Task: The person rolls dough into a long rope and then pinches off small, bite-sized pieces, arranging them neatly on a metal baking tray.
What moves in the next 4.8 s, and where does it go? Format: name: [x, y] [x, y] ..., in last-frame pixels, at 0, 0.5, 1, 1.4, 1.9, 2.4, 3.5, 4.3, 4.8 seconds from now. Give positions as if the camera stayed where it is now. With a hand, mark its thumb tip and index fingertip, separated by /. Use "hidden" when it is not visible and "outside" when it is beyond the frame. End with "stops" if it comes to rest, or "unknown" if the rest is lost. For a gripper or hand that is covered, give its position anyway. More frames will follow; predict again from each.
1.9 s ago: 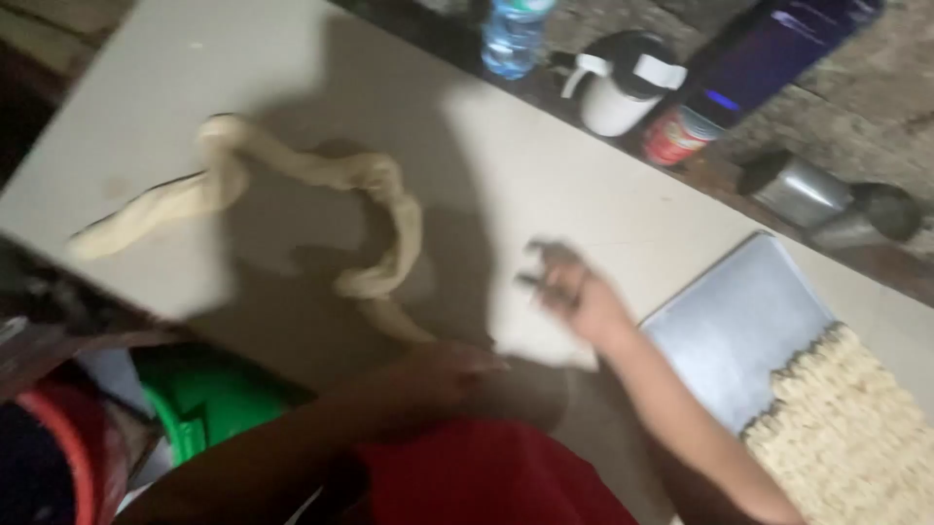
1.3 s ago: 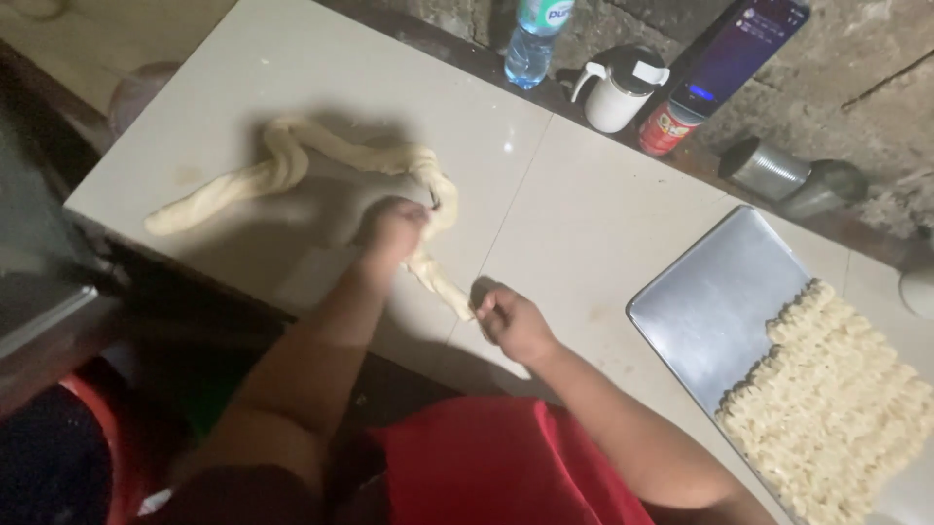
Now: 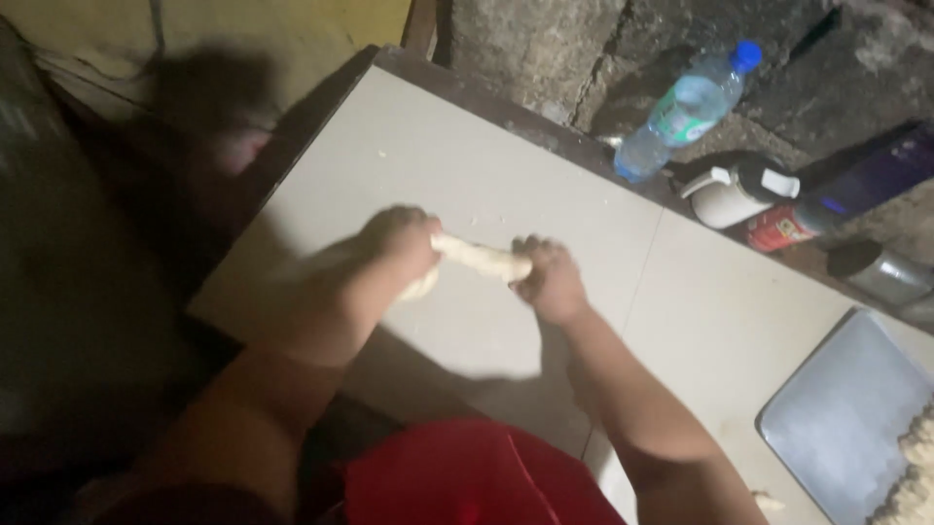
long dough rope: [489, 260] [526, 219] [520, 225] [564, 259] [530, 303] [507, 374] [546, 383] [561, 384] [575, 383]
left hand: [441, 249]/[434, 238] [490, 263]/[490, 210] [500, 251]/[508, 217] [523, 245]/[504, 203] [509, 349]/[503, 326] [524, 278]/[542, 246] [581, 497]/[570, 442] [616, 431]/[625, 386] [671, 475]/[664, 439]
right hand: [513, 285]/[515, 250] [534, 253]/[543, 229] [530, 247]/[531, 211] [608, 233]/[621, 223] [594, 285]/[606, 274] [593, 419]/[593, 401] [814, 253]/[863, 216] [707, 513]/[723, 459] [779, 519]/[781, 511]

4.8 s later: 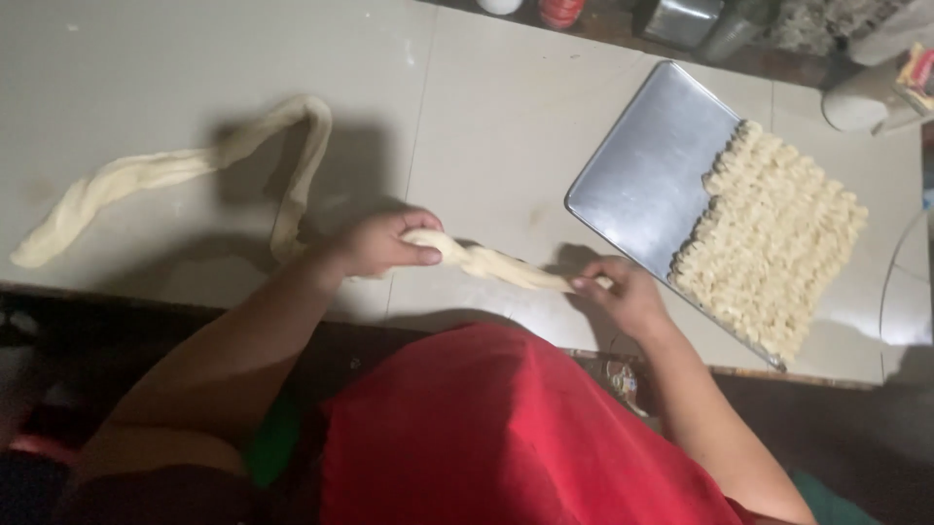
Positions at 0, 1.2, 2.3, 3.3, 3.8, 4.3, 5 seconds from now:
long dough rope: [295, 204] [292, 215] [292, 212] [297, 212] [334, 191] [345, 177] [341, 188]
left hand: [438, 270]/[439, 241] [535, 316]/[543, 292] [584, 259]/[595, 222] [609, 306]/[601, 302] [613, 271]/[617, 277] [588, 252]/[585, 251] [597, 282]/[592, 276]
right hand: [575, 285]/[579, 277] [619, 311]/[621, 293] [590, 272]/[622, 236] [598, 303]/[618, 276] [611, 225]/[623, 242] [710, 191]/[709, 187] [622, 251]/[625, 237]

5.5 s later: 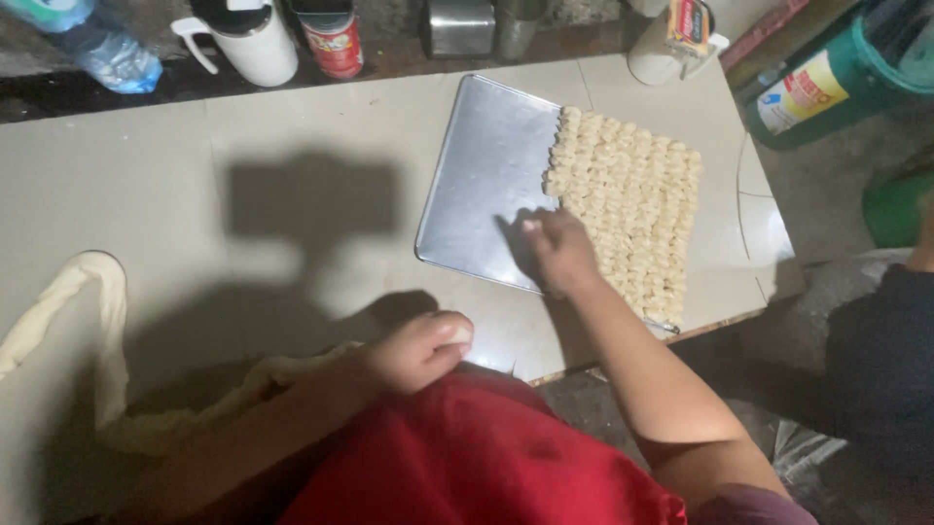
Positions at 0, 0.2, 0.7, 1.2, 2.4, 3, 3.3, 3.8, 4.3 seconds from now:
long dough rope: [111, 379] [108, 381] [100, 406] [102, 402] [101, 406] [104, 384] [106, 387] [105, 398] [107, 387]
left hand: [468, 349]/[478, 336] [453, 339]/[457, 321] [464, 336]/[464, 258] [491, 339]/[475, 337] [468, 325]/[461, 332] [449, 332]/[453, 311] [438, 336]/[454, 266] [469, 335]/[452, 335] [441, 320]/[447, 318]
right hand: [522, 223]/[528, 217] [552, 234]/[549, 197] [450, 334]/[447, 317] [466, 288]/[488, 296] [443, 323]/[444, 292] [551, 249]/[547, 204] [499, 270]/[512, 245] [454, 314]/[455, 302] [546, 251]/[544, 233]

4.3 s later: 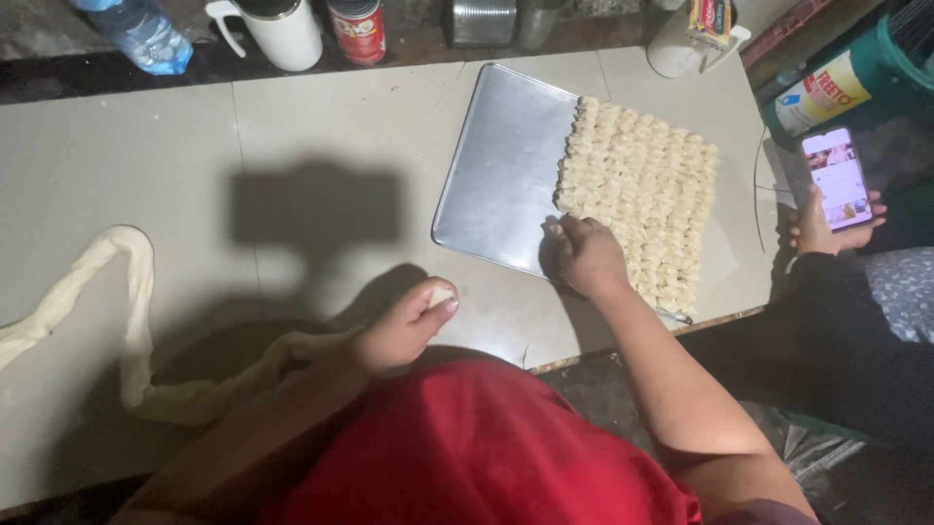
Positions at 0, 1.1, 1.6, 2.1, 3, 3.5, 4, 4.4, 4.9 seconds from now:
left hand: [455, 304]/[461, 302] [487, 330]/[487, 322] [452, 331]/[461, 302] [463, 317]/[454, 315] [452, 315]/[459, 309] [463, 325]/[460, 319] [460, 321]/[474, 311] [441, 334]/[459, 306] [453, 316]/[459, 307]
right hand: [560, 241]/[558, 225] [476, 263]/[500, 275] [560, 228]/[566, 218] [464, 286]/[458, 283] [556, 237]/[559, 223] [465, 303]/[458, 288] [537, 258]/[541, 255] [533, 264]/[548, 249] [445, 296]/[441, 280]

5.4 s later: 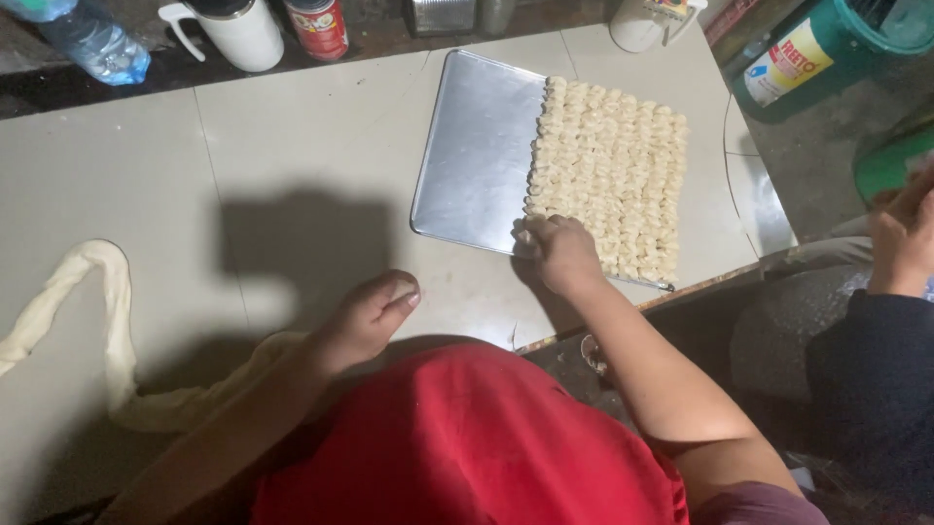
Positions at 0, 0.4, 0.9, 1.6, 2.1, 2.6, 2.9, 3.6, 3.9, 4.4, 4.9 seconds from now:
long dough rope: [120, 362] [121, 367] [114, 379] [115, 376] [112, 374] [107, 372] [105, 378] [95, 376] [95, 375] [113, 341] [119, 326]
left hand: [416, 296]/[421, 289] [427, 327]/[438, 271] [442, 321]/[442, 333] [416, 343]/[418, 315] [420, 330]/[415, 305] [400, 321]/[411, 317] [389, 326]/[400, 322] [400, 343]/[397, 320] [411, 333]/[411, 334] [417, 293]/[425, 302] [359, 295]/[365, 298]
right hand: [533, 249]/[526, 232] [441, 289]/[446, 261] [412, 305]/[424, 302] [527, 251]/[537, 234] [420, 312]/[414, 302] [515, 259]/[518, 252] [530, 254]/[534, 242] [395, 325]/[399, 302] [367, 316]/[390, 301] [429, 160]/[452, 161] [533, 64]/[538, 50]

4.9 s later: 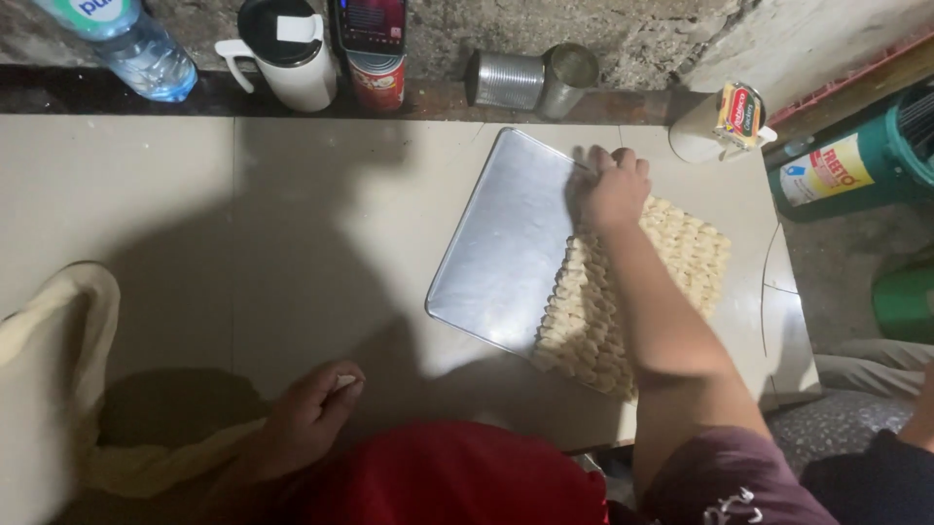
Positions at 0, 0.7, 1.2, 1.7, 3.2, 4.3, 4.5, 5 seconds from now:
long dough rope: [85, 401] [76, 428] [69, 423] [65, 426] [75, 425] [74, 415] [82, 411] [60, 441]
left hand: [355, 387]/[360, 387] [377, 404]/[386, 386] [347, 396]/[322, 417] [372, 404]/[355, 332] [368, 413]/[366, 340] [361, 395]/[355, 400] [352, 409]/[364, 377] [387, 389]/[385, 390]
right hand: [585, 167]/[594, 150] [344, 415]/[352, 370] [587, 191]/[585, 178] [392, 390]/[378, 355] [368, 401]/[369, 391] [587, 199]/[587, 194] [521, 226]/[524, 246] [352, 394]/[359, 370]

